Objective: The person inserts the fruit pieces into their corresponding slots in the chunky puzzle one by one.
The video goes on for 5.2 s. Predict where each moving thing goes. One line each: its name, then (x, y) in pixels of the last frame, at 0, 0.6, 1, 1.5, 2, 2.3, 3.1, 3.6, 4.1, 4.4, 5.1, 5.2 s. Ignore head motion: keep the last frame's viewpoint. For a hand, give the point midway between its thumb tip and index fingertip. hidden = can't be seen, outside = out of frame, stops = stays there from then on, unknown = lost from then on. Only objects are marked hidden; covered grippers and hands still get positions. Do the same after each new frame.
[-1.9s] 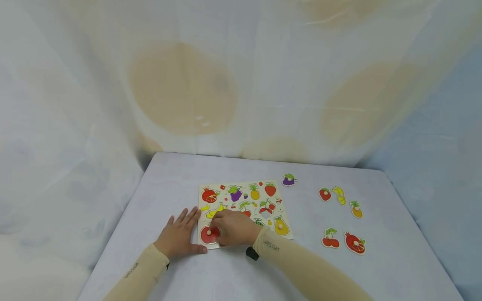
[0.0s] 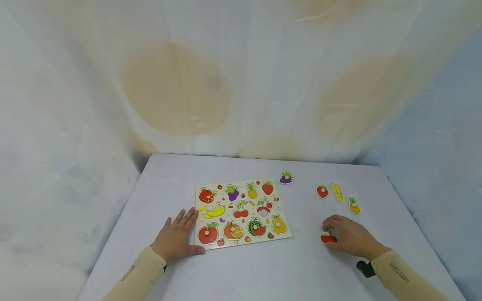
cherry puzzle piece: (328, 237) (329, 237) (328, 236) (328, 236) (323, 230) (317, 225) (280, 210) (253, 207) (242, 210) stops
right hand: (324, 238) (327, 239) (327, 239) (327, 238) (322, 233) (317, 228) (280, 214) (253, 210) (243, 213) stops

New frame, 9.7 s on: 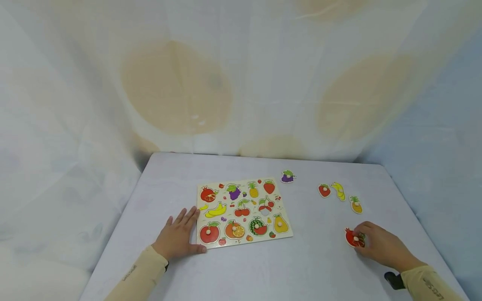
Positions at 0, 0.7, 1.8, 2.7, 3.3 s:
pomegranate puzzle piece: (355, 238) (355, 238) (342, 224) (279, 197) hidden
right hand: (355, 245) (354, 245) (341, 231) (280, 204) unknown

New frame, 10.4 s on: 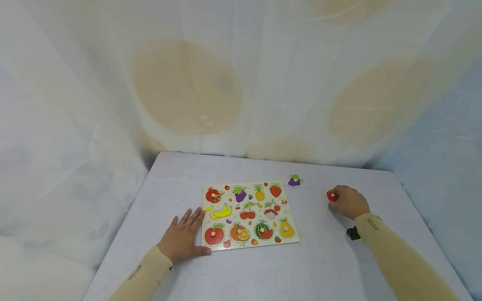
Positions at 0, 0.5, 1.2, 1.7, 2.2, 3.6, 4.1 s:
strawberry puzzle piece: (332, 196) (330, 196) (309, 191) (287, 188) (277, 189) stops
right hand: (333, 199) (331, 198) (308, 194) (287, 191) (278, 192) stops

